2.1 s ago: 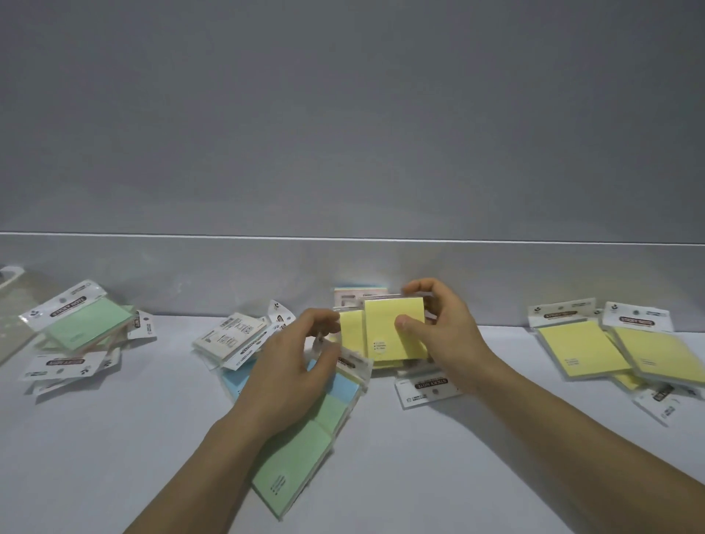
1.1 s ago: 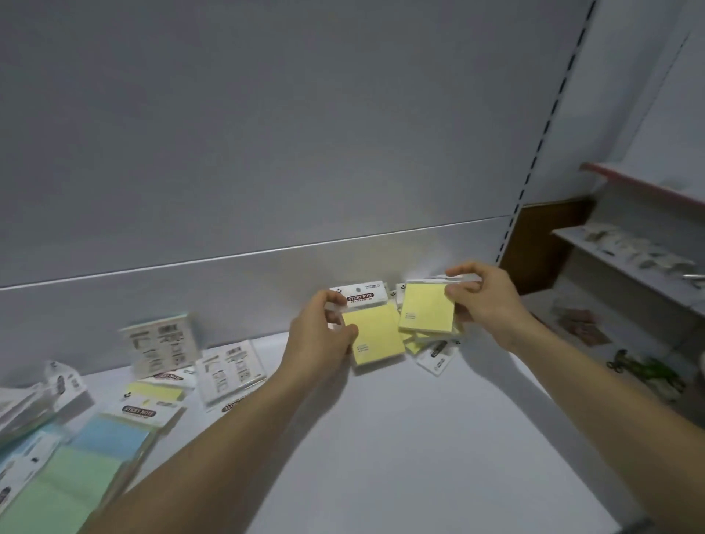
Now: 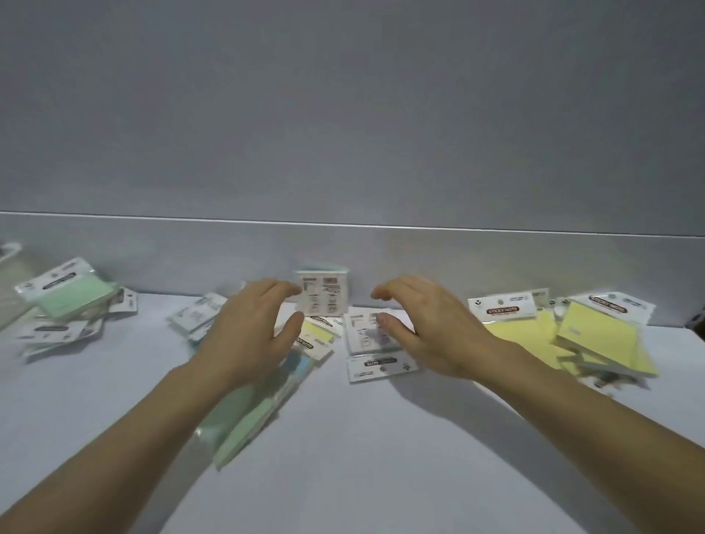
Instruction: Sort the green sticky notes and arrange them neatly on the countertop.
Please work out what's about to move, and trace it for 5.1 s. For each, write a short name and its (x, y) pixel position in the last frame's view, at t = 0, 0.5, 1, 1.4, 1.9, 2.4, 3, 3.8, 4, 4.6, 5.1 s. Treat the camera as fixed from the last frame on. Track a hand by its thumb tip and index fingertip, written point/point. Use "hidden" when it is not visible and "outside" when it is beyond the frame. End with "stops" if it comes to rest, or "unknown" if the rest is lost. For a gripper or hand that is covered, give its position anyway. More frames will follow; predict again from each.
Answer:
yellow sticky note pack: (318, 329) (318, 329) (306, 332) (295, 335) (314, 314) (460, 318) (525, 350) stops
blue sticky note pack: (374, 341) (374, 341) (374, 341) (374, 341) (374, 341) (374, 341) (374, 341) (367, 316) (377, 314) (347, 328) (314, 321)
blue sticky note pack: (323, 292) (323, 292) (323, 292) (323, 292) (323, 292) (323, 292) (323, 292) (320, 315) (320, 317) (304, 330) (304, 326)
green sticky note pack: (231, 418) (231, 418) (231, 418) (225, 424) (203, 428) (212, 447) (187, 452) stops
left hand: (301, 314)/(298, 297) (237, 322)/(253, 310) (221, 334)/(228, 297) (240, 344)/(256, 309) (239, 336)/(260, 315) (301, 339)/(325, 320) (278, 322)/(293, 301) (297, 299)/(306, 292) (292, 314)/(301, 305) (284, 311)/(301, 305) (200, 332)/(201, 332)
right hand: (382, 313)/(375, 297) (318, 306)/(333, 330) (306, 322)/(311, 332) (304, 319)/(293, 330) (327, 303)/(323, 292) (469, 304)/(459, 294) (412, 317)/(411, 305) (378, 300)/(379, 313) (394, 290)/(390, 299) (373, 320)/(388, 309) (313, 355)/(300, 345)

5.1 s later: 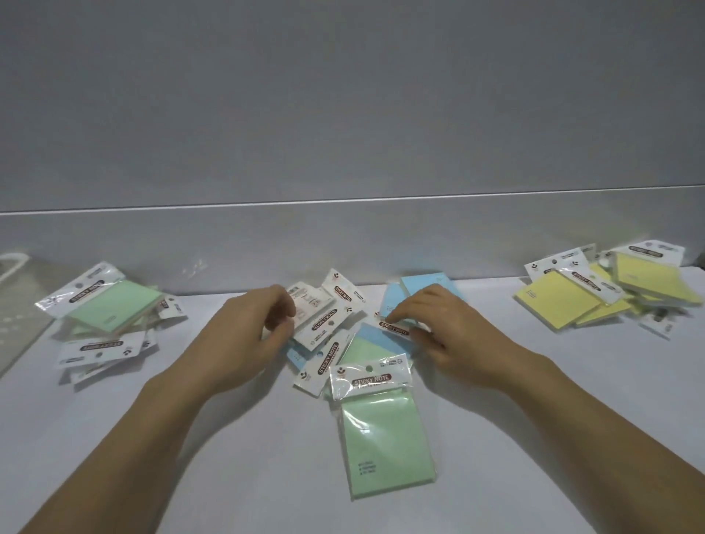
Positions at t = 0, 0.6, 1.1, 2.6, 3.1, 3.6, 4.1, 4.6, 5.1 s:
blue sticky note pack: (384, 338) (385, 354) (395, 344) (446, 285) (439, 290) stops
blue sticky note pack: (300, 351) (300, 351) (279, 346) (290, 293) (414, 281) (408, 291) stops
green sticky note pack: (384, 433) (384, 433) (384, 433) (384, 433) (384, 433) (384, 433) (378, 470) (375, 387) (164, 279)
green sticky note pack: (313, 309) (313, 309) (313, 309) (313, 309) (313, 309) (313, 309) (327, 317) (288, 307) (58, 304)
left hand: (288, 323)/(292, 323) (311, 353)/(296, 303) (279, 340)/(277, 316) (244, 264)/(243, 263) (379, 270)/(374, 258) (341, 315)/(331, 295) (318, 334)/(310, 306) (280, 291)/(283, 304) (53, 307)/(66, 311)
right hand: (412, 330)/(391, 323) (402, 368)/(358, 332) (394, 390)/(381, 306) (472, 272)/(466, 262) (460, 278)/(460, 287) (413, 313)/(407, 306) (363, 427)/(381, 394) (382, 330)/(401, 333) (222, 268)/(220, 249)

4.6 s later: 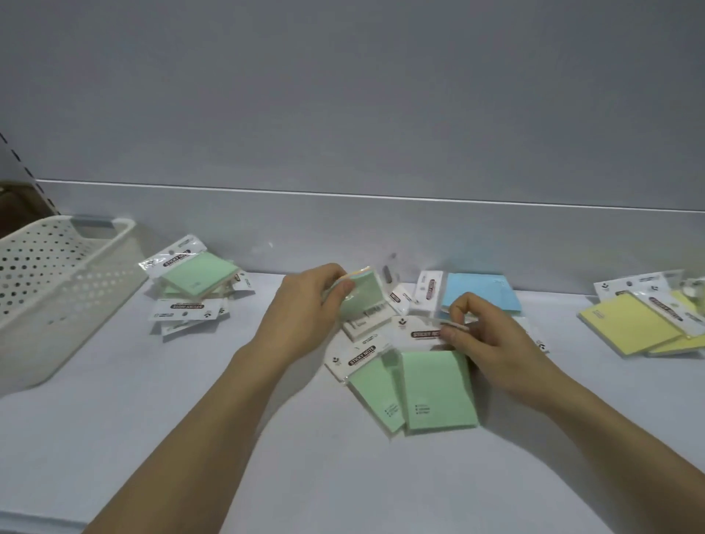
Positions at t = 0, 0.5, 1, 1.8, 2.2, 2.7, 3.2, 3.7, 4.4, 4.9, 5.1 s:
green sticky note pack: (435, 380) (260, 256) (187, 259) (210, 263) stops
green sticky note pack: (377, 384) (377, 384) (382, 382) (391, 379) (409, 377) (421, 372) (368, 349) (214, 247) (200, 270) stops
green sticky note pack: (361, 293) (181, 268) (187, 285) stops
green sticky note pack: (371, 316) (371, 316) (371, 316) (375, 306) (368, 315) (349, 320) (261, 324) (156, 284) (201, 251) stops
left hand: (347, 278)/(347, 291) (157, 268)/(165, 273) (147, 276)/(146, 268) (382, 327)/(367, 303) (353, 307)/(359, 295) (350, 306)/(348, 309) (234, 331)/(242, 331) (122, 293)/(131, 292) (159, 246)/(148, 245) (376, 281)/(381, 267) (464, 295)/(469, 281)
right hand: (440, 328)/(460, 334) (296, 251)/(295, 234) (229, 259)/(247, 252) (373, 415)/(380, 356) (409, 412)/(418, 346) (463, 378)/(451, 342) (405, 367)/(389, 324) (240, 257)/(248, 244) (259, 260)/(250, 257) (471, 311)/(462, 290) (587, 337)/(578, 315)

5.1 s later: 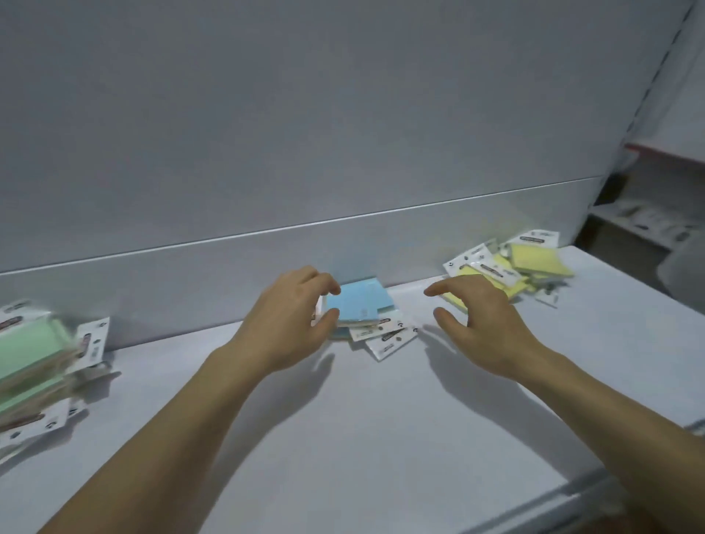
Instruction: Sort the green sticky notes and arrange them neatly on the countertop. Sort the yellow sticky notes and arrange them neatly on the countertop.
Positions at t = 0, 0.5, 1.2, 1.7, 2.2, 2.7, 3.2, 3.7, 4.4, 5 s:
yellow sticky note pack: (535, 255) (535, 255) (536, 270) (578, 297) (571, 298) (576, 247) (518, 253) (485, 271) (492, 269) (492, 269)
yellow sticky note pack: (465, 281) (465, 281) (515, 293) (573, 315) (656, 287) stops
yellow sticky note pack: (500, 276) (500, 276) (518, 303) (560, 334) (579, 328) stops
yellow sticky note pack: (604, 308) (604, 308) (604, 308) (604, 308) (604, 308) (604, 308) (604, 308) (604, 308) (608, 316) (575, 234)
left hand: (334, 308)/(337, 293) (466, 288)/(455, 270) (532, 318)/(503, 281) (545, 358)/(512, 286) (547, 283)/(536, 263) (548, 288)/(540, 289) (554, 293)/(544, 291) (550, 289)/(536, 291) (519, 283)/(496, 276) (526, 285)/(509, 277)
right hand: (437, 312)/(427, 296) (553, 263)/(545, 252) (530, 271)/(529, 257) (585, 300)/(580, 261) (575, 295)/(551, 265) (585, 247)/(576, 225) (522, 254)/(529, 244) (490, 259)/(503, 261) (608, 316)/(580, 286) (587, 236)/(597, 221)

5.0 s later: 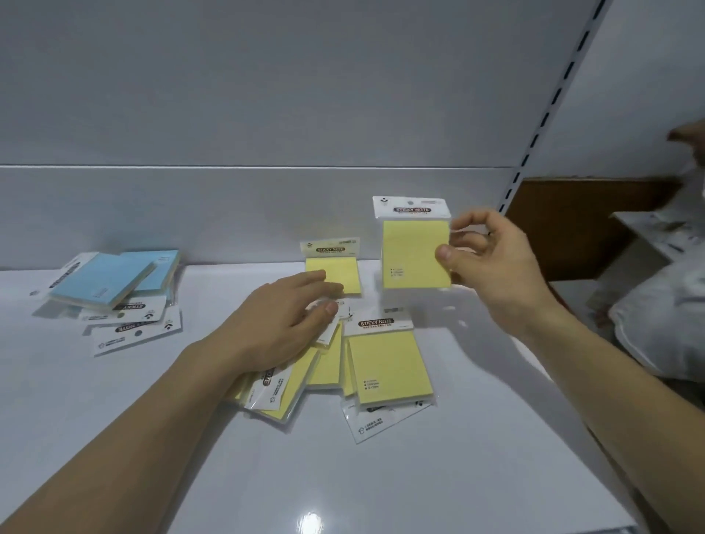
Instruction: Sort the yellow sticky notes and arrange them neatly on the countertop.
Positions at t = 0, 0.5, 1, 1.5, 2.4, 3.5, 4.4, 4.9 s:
yellow sticky note pack: (251, 385) (251, 385) (251, 385) (251, 385) (251, 385) (251, 385) (228, 383) (243, 431)
yellow sticky note pack: (414, 246) (402, 259) (397, 267) (392, 266) stops
yellow sticky note pack: (388, 360) (388, 360) (388, 360) (388, 360) (434, 330) (449, 268) stops
yellow sticky note pack: (372, 405) (372, 405) (372, 405) (372, 405) (372, 405) (372, 405) (376, 389) (447, 408)
left hand: (333, 301)/(341, 284) (332, 300)/(344, 287) (330, 299)/(342, 287) (334, 298)/(345, 286) (364, 352)/(374, 315) (366, 351)/(373, 315) (269, 422)/(303, 320) (291, 470)/(340, 364)
right hand: (438, 252)/(454, 232) (421, 256)/(417, 258) (404, 283)/(410, 258) (397, 282)/(401, 257) (448, 321)/(442, 294) (460, 257)/(458, 257) (359, 397)/(342, 313) (444, 369)/(416, 326)

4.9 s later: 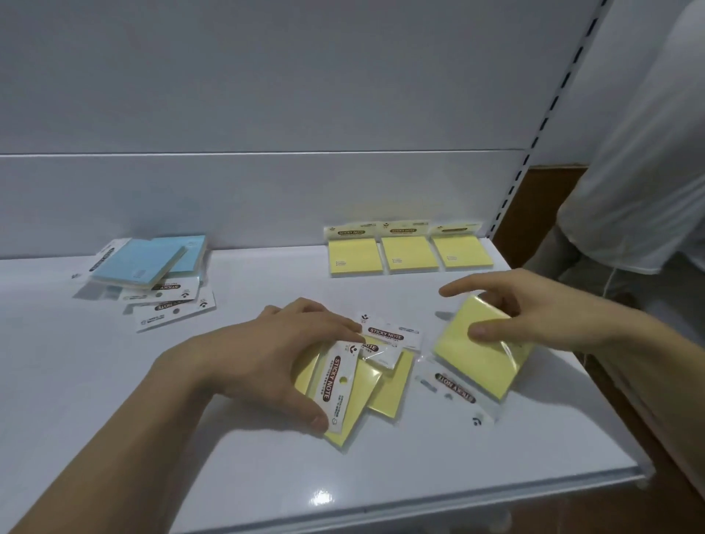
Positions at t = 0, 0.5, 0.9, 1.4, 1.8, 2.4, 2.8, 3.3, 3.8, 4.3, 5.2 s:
yellow sticky note pack: (305, 374) (298, 377) (284, 370) (329, 271) (422, 259) (416, 281) stops
yellow sticky note pack: (352, 391) (352, 391) (352, 391) (352, 391) (352, 391) (352, 391) (352, 391) (352, 391) (348, 393) (389, 358) (410, 331)
yellow sticky note pack: (479, 356) (373, 273) (353, 280) (363, 284) stops
yellow sticky note pack: (391, 377) (391, 377) (391, 377) (391, 377) (391, 377) (391, 377) (391, 377) (391, 377) (399, 397) (452, 369) (474, 282)
left hand: (332, 423)/(369, 332) (283, 396)/(315, 319) (277, 343)/(275, 344) (308, 281)/(297, 287) (349, 298)/(364, 277) (357, 321)/(370, 294) (355, 319)/(368, 300) (349, 309)/(363, 298) (350, 403)/(338, 347) (366, 341)/(348, 329) (383, 321)/(381, 309)
right hand: (466, 333)/(438, 296) (389, 288)/(405, 272) (368, 293)/(386, 283) (385, 264)/(380, 267) (439, 261)/(440, 259) (435, 275)/(439, 251) (420, 304)/(413, 284) (426, 293)/(417, 280) (383, 425)/(394, 340) (466, 377)/(467, 333) (501, 273)/(504, 256)

